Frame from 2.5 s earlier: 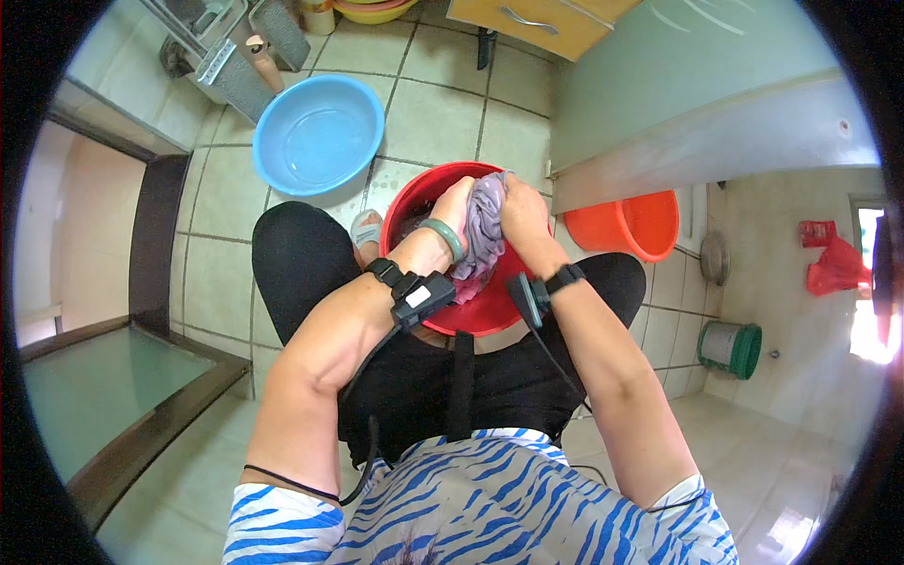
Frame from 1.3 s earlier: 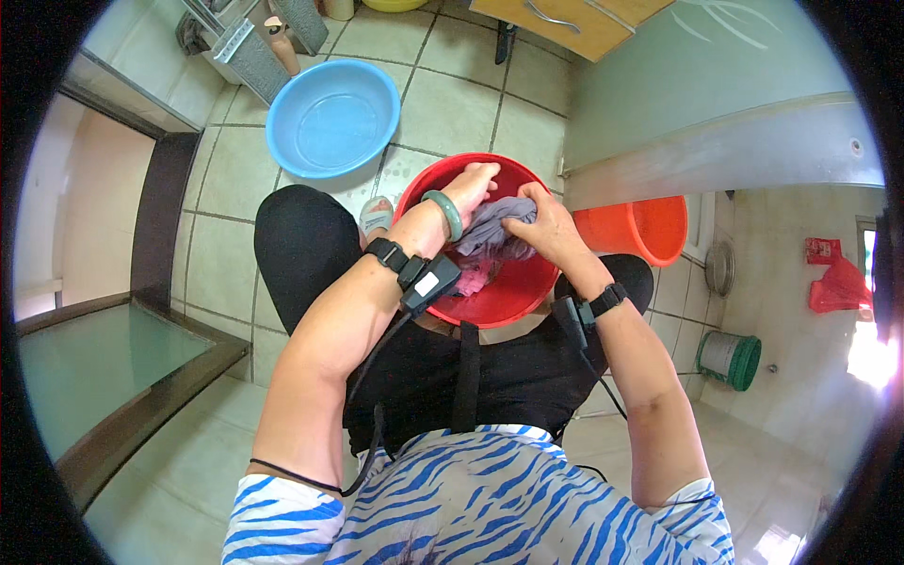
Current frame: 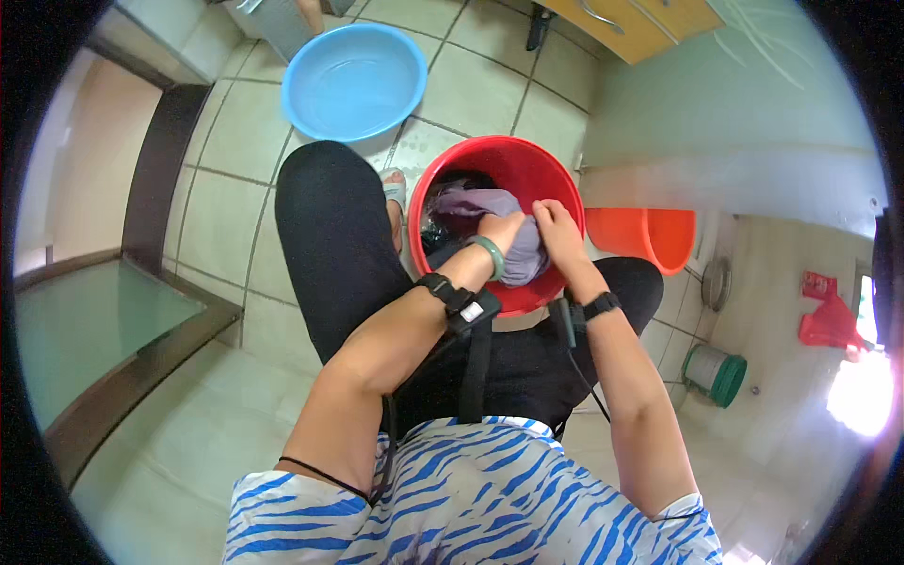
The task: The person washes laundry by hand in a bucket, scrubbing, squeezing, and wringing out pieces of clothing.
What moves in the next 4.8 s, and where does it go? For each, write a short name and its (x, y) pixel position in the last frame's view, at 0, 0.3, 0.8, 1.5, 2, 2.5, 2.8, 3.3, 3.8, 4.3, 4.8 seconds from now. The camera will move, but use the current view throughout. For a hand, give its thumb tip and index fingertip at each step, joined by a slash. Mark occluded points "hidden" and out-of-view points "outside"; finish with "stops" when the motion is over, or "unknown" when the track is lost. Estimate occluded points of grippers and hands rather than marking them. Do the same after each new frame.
lavender garment: (506, 230) (489, 221) (514, 212) (513, 232) (524, 230) (512, 226) (484, 227) (522, 241) (493, 224) (513, 227) (505, 217)
left hand: (519, 210)/(514, 216) (551, 251)/(545, 243) (502, 178)/(522, 190) (512, 199)/(526, 203) (491, 176)/(509, 186) (516, 194)/(527, 207) (504, 201)/(520, 214) (503, 208)/(517, 212) (520, 203)/(546, 225) (509, 213)/(519, 221) (529, 203)/(541, 216)
right hand: (534, 202)/(537, 198) (524, 223)/(530, 198) (507, 241)/(510, 226) (536, 210)/(540, 217) (544, 253)/(545, 230) (518, 245)/(518, 239) (518, 224)/(521, 230) (531, 224)/(535, 221) (516, 252)/(517, 245) (511, 226)/(519, 240) (527, 246)/(545, 208)

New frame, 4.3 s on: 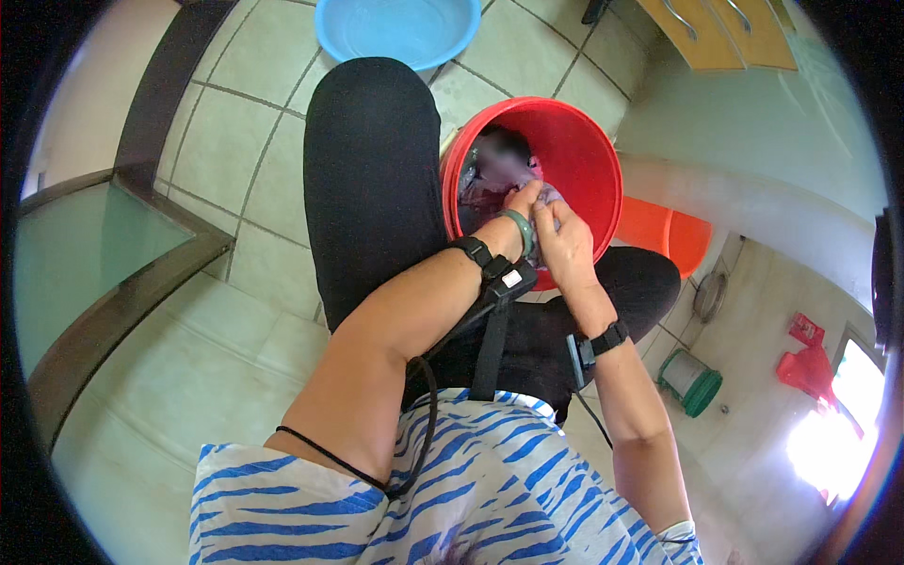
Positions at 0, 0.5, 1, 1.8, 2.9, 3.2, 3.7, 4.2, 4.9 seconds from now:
lavender garment: (544, 198) (539, 185) (554, 222) (546, 174) (570, 199) (583, 182) (603, 174) (588, 192) (688, 190)
left hand: (541, 181)/(548, 192) (567, 176)/(573, 193) (554, 166)/(568, 186) (566, 178)/(574, 179) (556, 125)/(549, 137) (586, 128)/(575, 140) (610, 109)/(603, 120) (579, 182)/(573, 159) (730, 126)/(724, 127)
right hand: (548, 198)/(551, 213) (560, 221)/(580, 185) (558, 244)/(560, 214) (567, 171)/(565, 161) (663, 201)/(647, 191) (603, 213)/(609, 174) (647, 182)/(633, 175) (617, 196)/(616, 173) (714, 196)/(684, 167)

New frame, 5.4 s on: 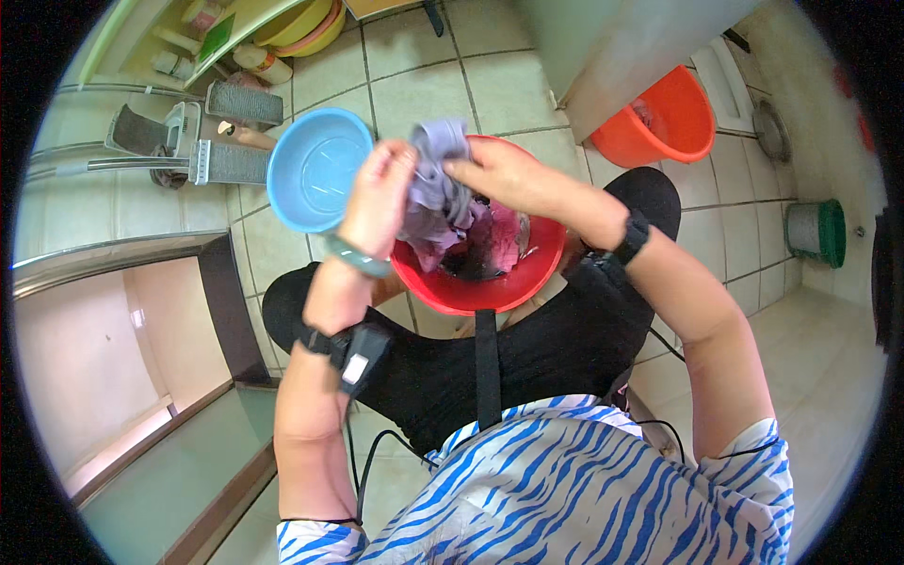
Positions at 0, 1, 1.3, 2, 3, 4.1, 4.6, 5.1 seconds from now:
lavender garment: (438, 191) (455, 239) (464, 235) (470, 223) (479, 220) (466, 254) (446, 198) (437, 247)
left hand: (412, 149)/(417, 149) (488, 238)/(482, 217) (455, 211)/(451, 197) (457, 246)/(451, 217) (467, 224)/(470, 197) (471, 243)/(456, 221) (451, 209)/(433, 181) (493, 253)/(472, 228)
right hand: (452, 173)/(447, 161) (470, 172)/(462, 162) (441, 153)/(437, 149) (492, 139)/(494, 135) (487, 138)/(489, 130) (494, 144)/(495, 133) (489, 132)/(491, 124) (510, 150)/(511, 140)

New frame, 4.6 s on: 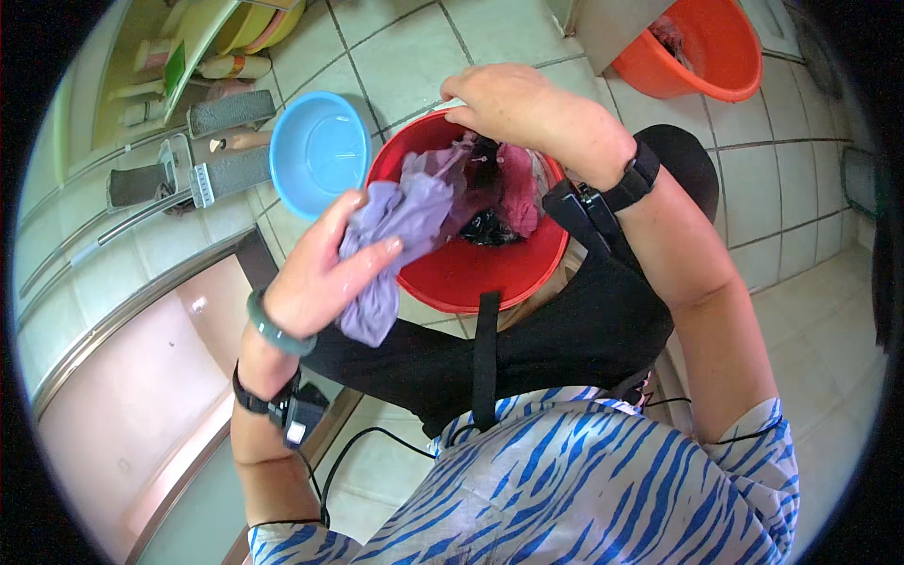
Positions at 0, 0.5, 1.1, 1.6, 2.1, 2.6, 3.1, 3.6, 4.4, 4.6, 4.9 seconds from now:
lavender garment: (400, 226) (455, 209) (493, 205) (450, 228) (464, 207) (475, 202) (453, 191) (462, 173) (421, 196) (437, 178) (442, 176)
left hand: (402, 246)/(386, 203) (515, 208)/(490, 182) (465, 198)/(463, 177) (447, 253)/(434, 218) (494, 216)/(484, 186) (473, 205)/(464, 170) (441, 218)/(426, 169) (401, 170)/(406, 160) (341, 193)/(339, 181) (369, 184)/(358, 169) (355, 168)/(353, 159)
right hand: (452, 110)/(456, 95) (484, 127)/(486, 110) (440, 114)/(445, 99) (469, 110)/(473, 97) (458, 131)/(457, 113) (442, 167)/(434, 151) (454, 158)/(444, 153) (502, 98)/(483, 106) (486, 161)/(482, 149) (518, 121)/(499, 109) (514, 123)/(503, 113)

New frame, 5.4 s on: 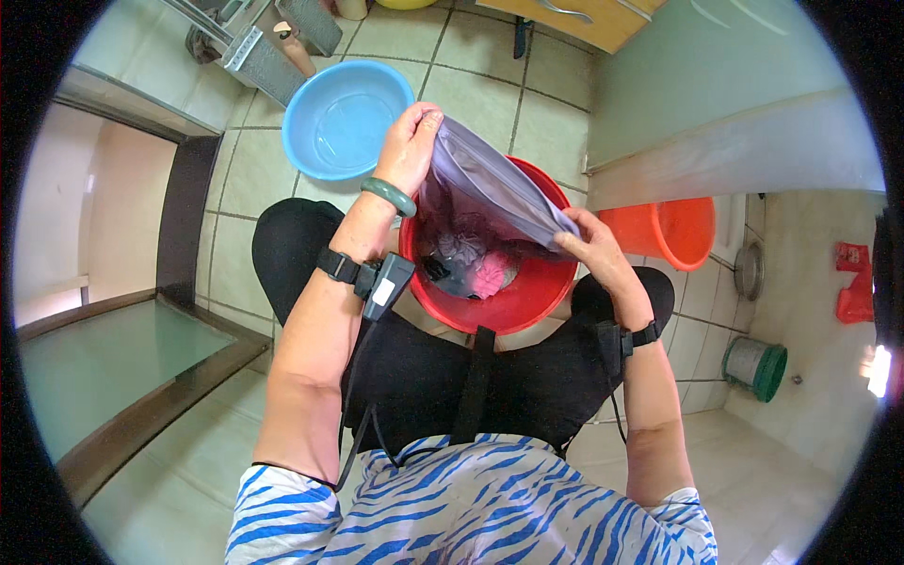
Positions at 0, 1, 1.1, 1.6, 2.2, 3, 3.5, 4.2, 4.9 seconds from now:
lavender garment: (492, 195) (538, 217) (538, 223) (540, 252) (528, 247) (493, 240) (468, 241) (491, 243) (501, 255)
left hand: (437, 113)/(440, 115) (518, 192)/(520, 194) (535, 210)/(539, 209) (514, 228)/(543, 260) (509, 214)/(531, 219) (511, 225)/(523, 225) (492, 223)/(500, 228) (510, 223)/(529, 226) (491, 213)/(525, 227)
right hand: (557, 235)/(556, 219) (588, 212)/(564, 207) (581, 216)/(560, 213) (568, 233)/(555, 223) (527, 219)/(535, 207) (511, 221)/(521, 230) (485, 240)/(495, 246) (525, 211)/(531, 225) (520, 280)/(516, 252)

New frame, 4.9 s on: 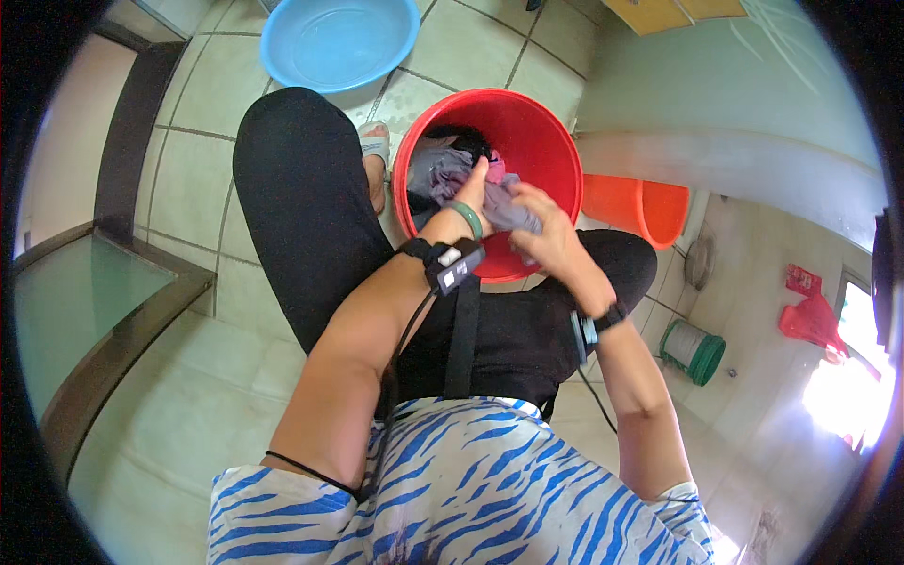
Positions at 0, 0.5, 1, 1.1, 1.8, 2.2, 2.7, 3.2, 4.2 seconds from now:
lavender garment: (494, 198) (497, 188) (505, 187) (496, 193) (499, 197) (468, 174) (494, 197) (483, 190) (490, 190)
left hand: (488, 153)/(518, 174) (482, 156)/(503, 162) (490, 152)/(513, 164) (493, 148)/(520, 164) (502, 172)/(512, 181) (538, 207)/(532, 188) (486, 149)/(504, 165) (490, 165)/(503, 175) (525, 173)/(538, 186)
right hand: (517, 228)/(516, 197) (493, 188)/(506, 181) (522, 177)/(528, 162) (505, 202)/(509, 185) (510, 170)/(516, 179) (496, 186)/(510, 158) (495, 219)/(490, 193) (495, 194)/(497, 197) (537, 221)/(541, 192)

